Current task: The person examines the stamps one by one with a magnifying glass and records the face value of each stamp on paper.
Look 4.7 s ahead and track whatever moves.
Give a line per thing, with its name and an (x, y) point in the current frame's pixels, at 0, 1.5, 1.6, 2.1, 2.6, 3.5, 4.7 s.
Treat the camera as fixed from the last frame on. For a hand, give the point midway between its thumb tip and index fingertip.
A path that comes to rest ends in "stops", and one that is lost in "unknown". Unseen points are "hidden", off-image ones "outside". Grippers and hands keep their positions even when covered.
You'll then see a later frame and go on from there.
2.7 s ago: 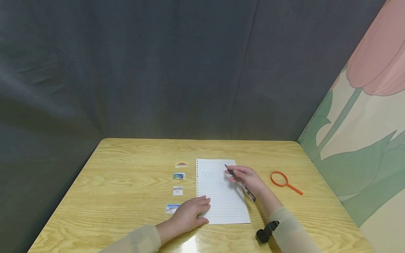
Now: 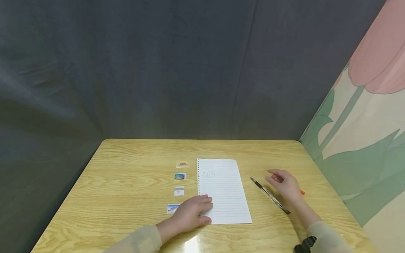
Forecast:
orange magnifying glass: (288, 183) (288, 183) (288, 183) (288, 183) (288, 183) (288, 183) (217, 177)
left hand: (216, 213) (178, 187) (179, 187) (181, 190) stops
right hand: (272, 175) (294, 181) (294, 181) (296, 184) (296, 185) (296, 186) (225, 179)

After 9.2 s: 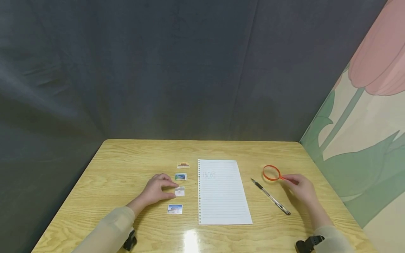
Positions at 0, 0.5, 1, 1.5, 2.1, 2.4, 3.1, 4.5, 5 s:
black and clear pen: (270, 196) (270, 196) (270, 196) (270, 196) (270, 196) (270, 196) (271, 196) (264, 195) (269, 183)
orange magnifying glass: (280, 176) (289, 183) stops
right hand: (286, 179) (297, 185) (299, 187) (293, 181) (269, 183) (264, 185) (263, 185) (260, 180) (258, 176)

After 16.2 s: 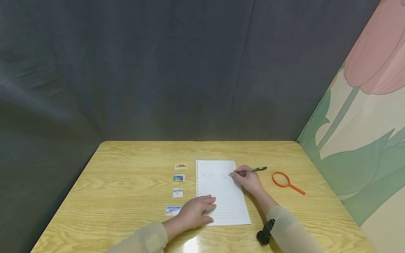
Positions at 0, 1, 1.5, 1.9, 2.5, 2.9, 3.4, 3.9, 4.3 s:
black and clear pen: (248, 171) (251, 172) (251, 171) (249, 171) (248, 173) (253, 174) (250, 182) (256, 186) (265, 188)
right hand: (239, 174) (242, 176) (241, 175) (241, 174) (239, 177) (241, 172) (244, 173) (252, 171) (260, 175)

